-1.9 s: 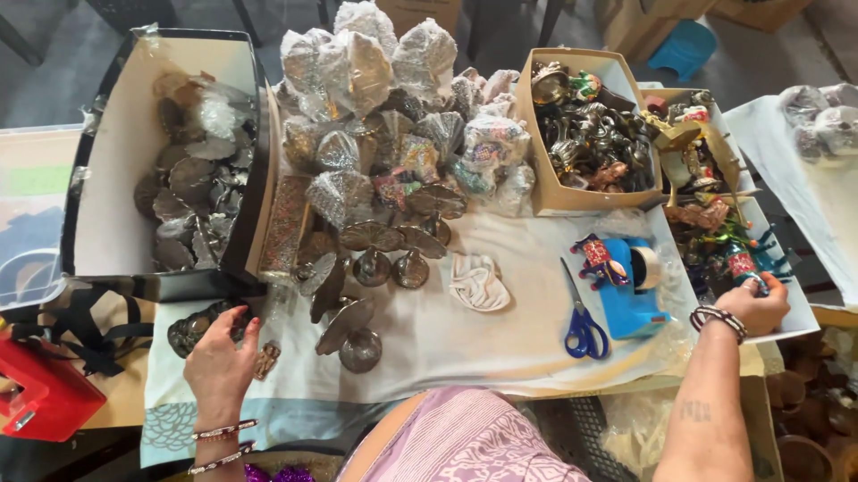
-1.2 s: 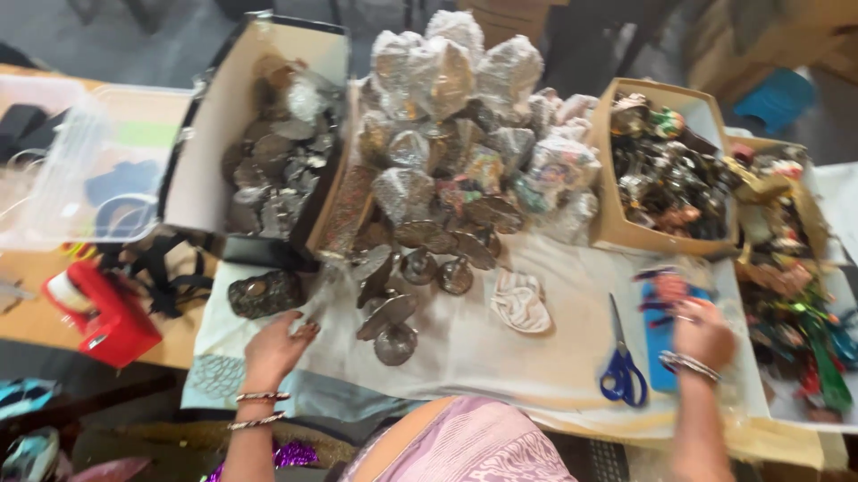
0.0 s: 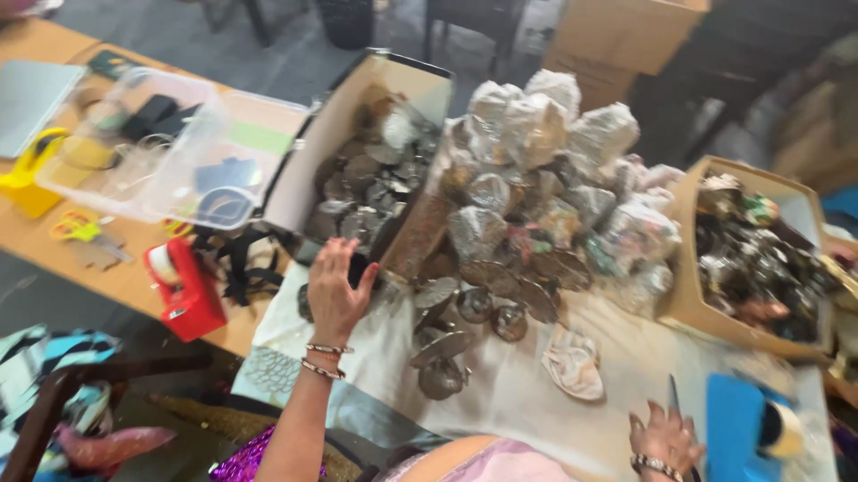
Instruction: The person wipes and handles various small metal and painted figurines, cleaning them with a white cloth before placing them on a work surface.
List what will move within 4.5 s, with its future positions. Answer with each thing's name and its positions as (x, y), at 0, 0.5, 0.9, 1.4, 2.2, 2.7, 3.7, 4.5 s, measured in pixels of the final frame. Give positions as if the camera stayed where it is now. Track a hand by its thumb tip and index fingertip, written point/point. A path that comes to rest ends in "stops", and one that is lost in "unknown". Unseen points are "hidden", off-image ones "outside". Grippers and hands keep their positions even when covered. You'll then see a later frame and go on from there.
metal fan-tailed figurine with round base: hidden hidden hidden hidden hidden hidden (345, 205) (459, 299)
left hand: (373, 264)/(353, 240) (385, 246)/(373, 237) (372, 247)/(359, 244) (363, 249)/(346, 247) (353, 168)/(342, 155) (369, 156)/(368, 151) (357, 215)/(346, 209) (451, 271)/(461, 260)
right hand: (631, 421)/(651, 403) (681, 440)/(697, 429) (601, 392)/(621, 371) (540, 375)/(549, 342) (536, 353)/(550, 330) (533, 355)/(547, 329) (533, 357)/(548, 332) (533, 363)/(546, 338)

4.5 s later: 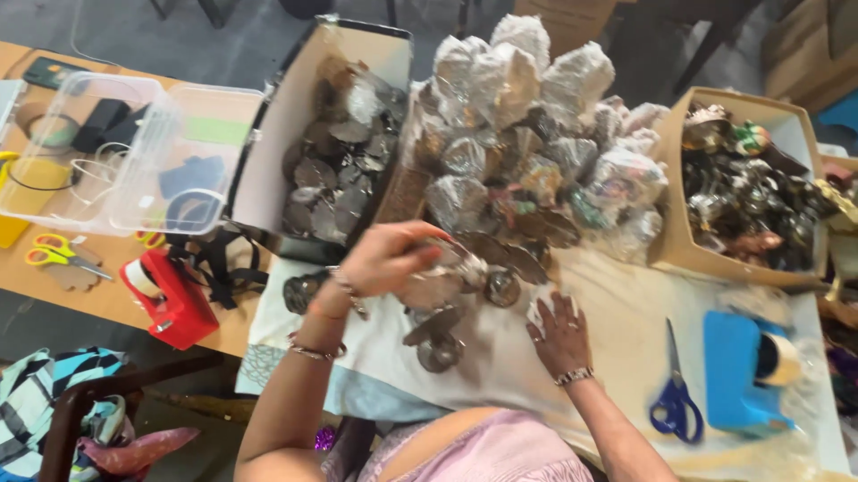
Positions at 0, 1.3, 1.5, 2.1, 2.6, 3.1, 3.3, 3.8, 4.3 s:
metal fan-tailed figurine with round base: (449, 277) (485, 328) stops
dark scalloped metal figurine: hidden hidden hidden hidden (322, 168) (306, 147) (294, 129) (468, 246) (475, 244)
left hand: (436, 253)/(444, 240) (330, 163)/(322, 153) (363, 202)/(351, 192) (302, 133)/(297, 124) (314, 167)/(313, 153) (304, 148)/(299, 135) (294, 125)/(281, 117) (461, 251)/(468, 230) (420, 206)/(422, 196)

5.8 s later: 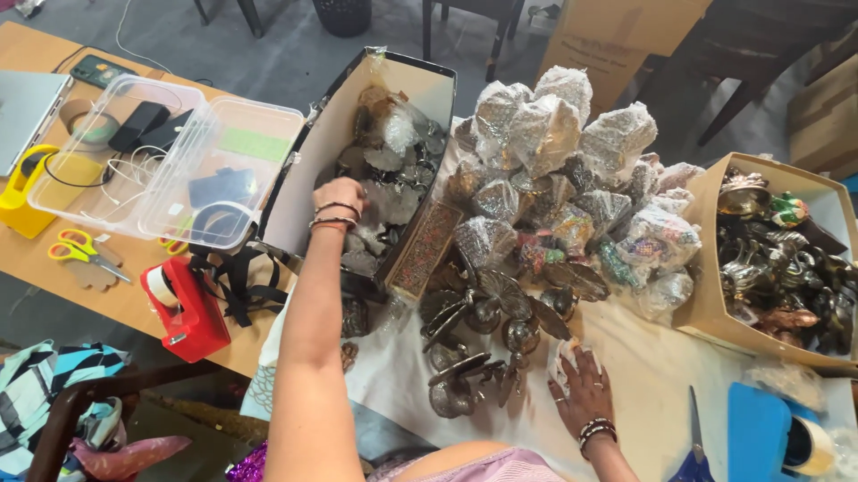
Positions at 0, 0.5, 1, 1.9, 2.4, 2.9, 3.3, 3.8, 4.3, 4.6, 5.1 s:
white cleaning cloth: (571, 361) (571, 361) (571, 361) (595, 444) (596, 442) (656, 455) (642, 392) (619, 374) (627, 401) (628, 384) (645, 435)
dark metal fan-tailed figurine: (576, 281) (576, 281) (576, 281) (576, 290) (564, 278) (628, 361) (609, 397) (604, 382) (601, 380) (598, 385) (602, 394)
small silver fan-tailed figurine: hidden (469, 245) (466, 276) (462, 284) stops
left hand: (365, 204)/(359, 199) (469, 255)/(455, 252) (457, 275)/(451, 270) (564, 300)/(565, 280) (575, 306)/(569, 303) (636, 366)/(627, 361) (635, 399)/(626, 392) (601, 415)/(604, 391) (598, 410)/(600, 390) (593, 411)/(597, 391) (593, 407)/(592, 392)
right hand: (553, 383)/(564, 355) (555, 384)/(565, 355) (556, 383)/(566, 355) (579, 461)/(586, 436) (592, 469)/(593, 439) (660, 479)/(658, 455) (646, 424)/(657, 396) (620, 410)/(615, 377) (625, 429)/(614, 402) (622, 404)/(612, 377) (660, 459)/(652, 435)

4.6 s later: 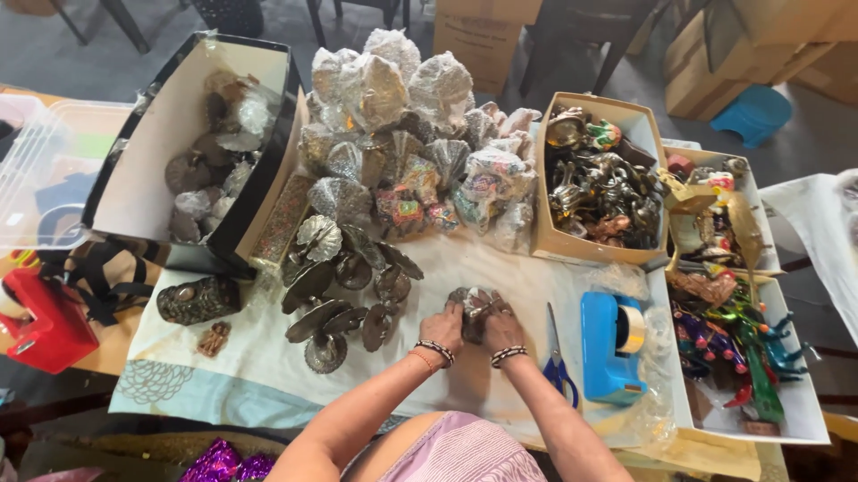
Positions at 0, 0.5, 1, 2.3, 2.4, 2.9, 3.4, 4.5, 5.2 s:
white cleaning cloth: (488, 303) (507, 343) (512, 356) (478, 304) (480, 308) (478, 285) (477, 288) (463, 297) (526, 314)
dark metal fan-tailed figurine: (471, 312) (476, 319) (486, 331) (462, 324) (467, 322) (468, 325) (469, 328) (469, 332) (476, 307)
left hand: (454, 330)/(457, 312) (455, 327)/(454, 315) (463, 323)/(472, 335) (448, 345)/(456, 328) (449, 344)/(457, 329) (450, 347)/(453, 332) (450, 344)/(453, 331) (448, 341)/(454, 330) (451, 326)/(455, 313)
right hand: (482, 321)/(473, 299) (518, 360)/(509, 341) (519, 329)/(514, 326) (473, 312)/(482, 292) (469, 328)/(475, 304) (469, 284)/(472, 267) (478, 285)/(479, 273) (468, 294)/(469, 285) (527, 312)/(534, 305)

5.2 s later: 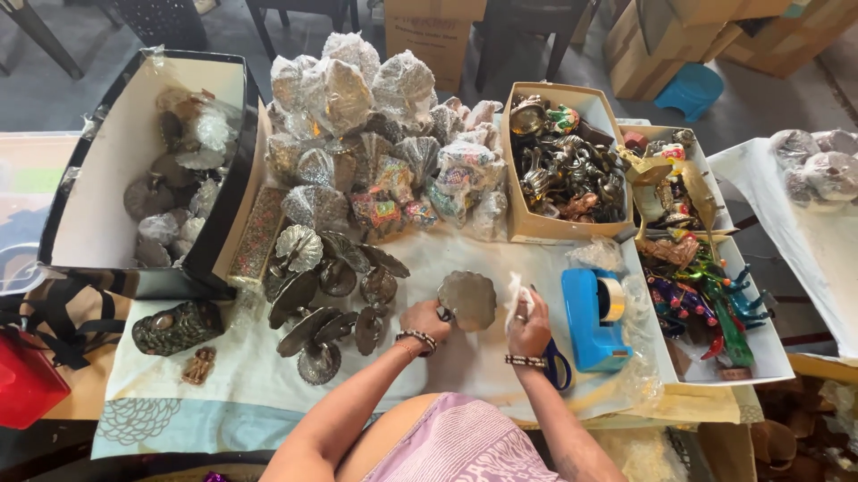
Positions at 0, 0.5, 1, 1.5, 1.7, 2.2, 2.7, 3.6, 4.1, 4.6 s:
white cleaning cloth: (517, 300) (458, 286) (477, 286) (473, 270) (477, 278) (495, 315) (497, 323) (516, 290) (488, 311) (487, 299)
dark metal fan-tailed figurine: (466, 300) (459, 307) (456, 288) (460, 299) (457, 299) (467, 298) (467, 330) (474, 297) (469, 301) (467, 301)
left hand: (446, 321)/(448, 308) (451, 318)/(449, 308) (446, 310)/(447, 297) (443, 318)/(449, 302) (446, 315)/(450, 301) (443, 318)/(449, 302) (455, 307)/(448, 325) (473, 316)/(476, 268) (466, 301)/(461, 273) (450, 297)/(442, 291)
right hand: (519, 298)/(525, 291) (459, 282)/(458, 268) (458, 311)/(460, 284) (474, 265)/(478, 248) (472, 301)/(479, 275) (503, 344)/(494, 319) (496, 312)/(497, 302) (512, 284)/(520, 271) (490, 331)/(471, 314) (498, 307)/(486, 299)

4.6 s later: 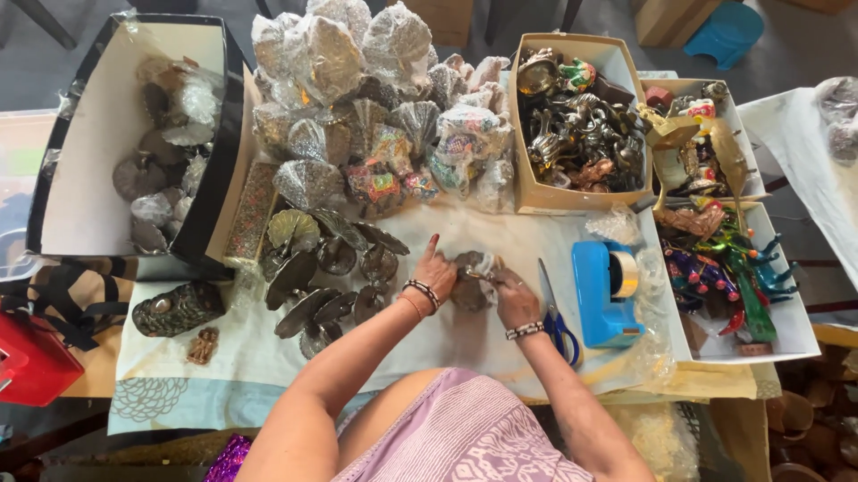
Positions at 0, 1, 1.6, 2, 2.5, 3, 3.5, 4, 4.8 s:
white cleaning cloth: (491, 278) (470, 313) (477, 278) (468, 273) (473, 283) stops
left hand: (453, 276)/(445, 269) (453, 289)/(451, 287) (459, 289)/(454, 286) stops
right hand: (502, 287)/(490, 279) (474, 326)/(467, 313) (477, 259)/(481, 265) (470, 273)/(472, 263) (472, 259)/(481, 270) (485, 293)/(477, 276) (479, 281)/(477, 264) (473, 256)/(481, 265) (471, 258)/(480, 265)

